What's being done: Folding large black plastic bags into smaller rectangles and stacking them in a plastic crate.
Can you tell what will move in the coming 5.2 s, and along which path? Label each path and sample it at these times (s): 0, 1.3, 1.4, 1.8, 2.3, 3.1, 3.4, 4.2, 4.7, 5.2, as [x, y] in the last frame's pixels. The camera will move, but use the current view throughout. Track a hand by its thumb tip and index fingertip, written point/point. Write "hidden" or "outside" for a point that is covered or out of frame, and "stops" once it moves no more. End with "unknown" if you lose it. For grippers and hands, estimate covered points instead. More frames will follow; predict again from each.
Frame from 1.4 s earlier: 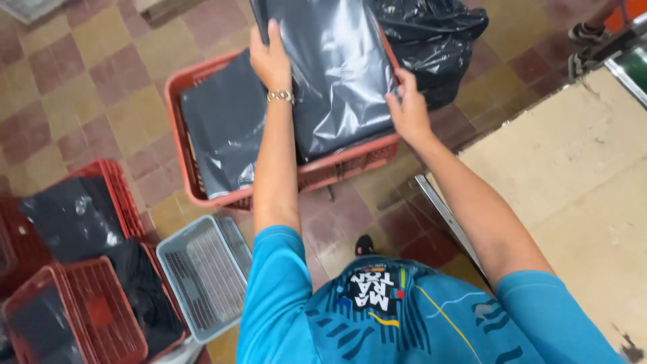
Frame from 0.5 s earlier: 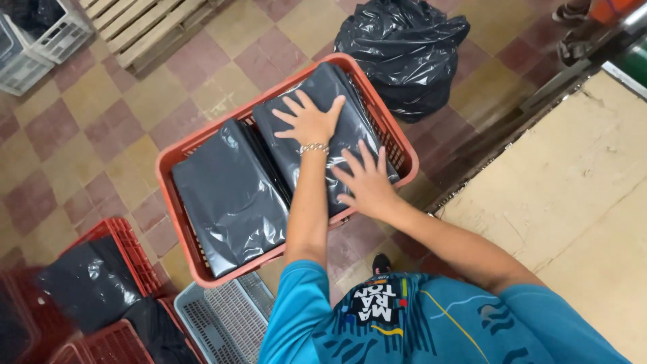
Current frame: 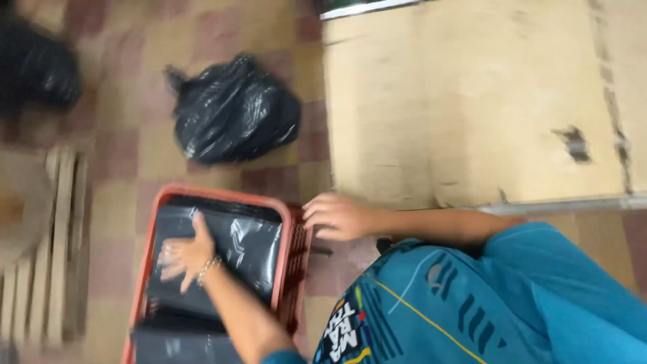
black plastic bag bundle: hidden hidden hidden hidden hidden hidden outside outside [499, 128] [498, 151]
left hand: [199, 217]/[165, 246] [475, 149]/[443, 138] [474, 149]/[441, 139] [477, 146]/[444, 138] [478, 143]/[446, 136] [519, 39]/[509, 42] outside/[487, 6] [629, 41]/[588, 16] [560, 267]/[539, 269] [601, 201]/[596, 194]
right hand: [320, 236]/[309, 226] outside outside outside outside outside outside outside/[622, 86] outside outside

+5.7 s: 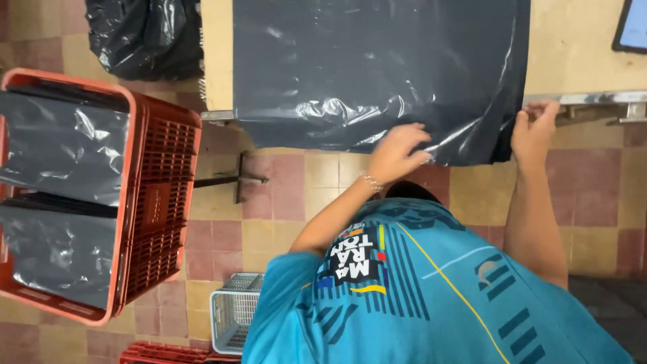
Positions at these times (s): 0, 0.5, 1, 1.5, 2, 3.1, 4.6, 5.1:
black plastic bag bundle: [379, 56] [382, 6] outside [403, 23] outside outside outside outside
left hand: [423, 154]/[423, 139] [240, 124]/[237, 120] [254, 122]/[257, 123] [214, 121]/[214, 113] outside [257, 61]/[255, 74] outside outside
right hand: [524, 111]/[530, 105] [477, 105]/[512, 111] [499, 109]/[495, 110] [561, 127]/[552, 113] unknown

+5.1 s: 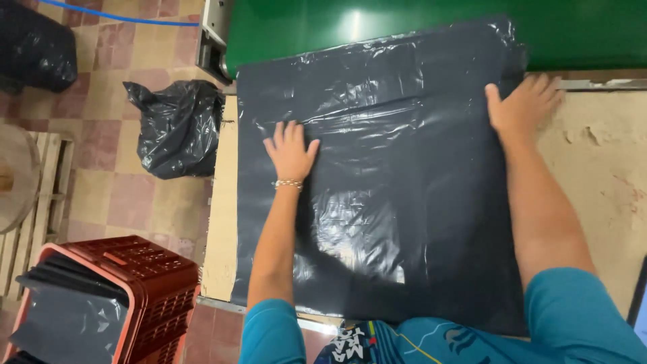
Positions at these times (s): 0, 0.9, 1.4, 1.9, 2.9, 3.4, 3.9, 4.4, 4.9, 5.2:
black plastic bag bundle: [379, 182] [384, 218] [394, 223] [384, 211] [398, 239] [398, 239] [398, 239] [392, 235] [394, 270] [430, 249]
left hand: [320, 142]/[302, 127] [214, 144]/[233, 147] [250, 154]/[254, 129] [216, 157]/[220, 156] [347, 272]/[346, 244] [300, 242]/[293, 220] [312, 218]/[289, 185] [290, 277]/[290, 260] [359, 261]/[363, 262] [356, 220]/[360, 224]
right hand: [486, 87]/[531, 76] [510, 156]/[504, 157] [493, 135]/[479, 120] unknown

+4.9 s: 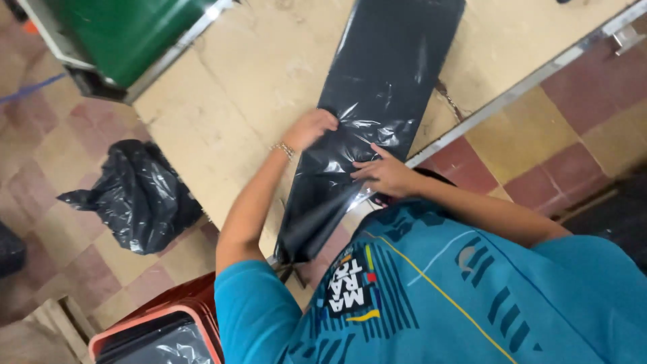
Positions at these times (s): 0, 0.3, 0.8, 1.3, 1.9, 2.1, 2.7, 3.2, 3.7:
black plastic bag bundle: [369, 111] [383, 74] [390, 70] [388, 71] [407, 104] [388, 117] outside outside outside
left hand: [333, 122]/[340, 124] [310, 103]/[319, 109] [323, 111]/[322, 116] [335, 85]/[322, 86] [390, 105]/[378, 110] [374, 199]/[356, 196] outside outside outside
right hand: [365, 185]/[359, 177] [417, 108]/[399, 120] [412, 126]/[413, 130] [450, 118]/[444, 117] [431, 106]/[431, 82] [406, 111]/[398, 97] [267, 363]/[253, 356] outside outside

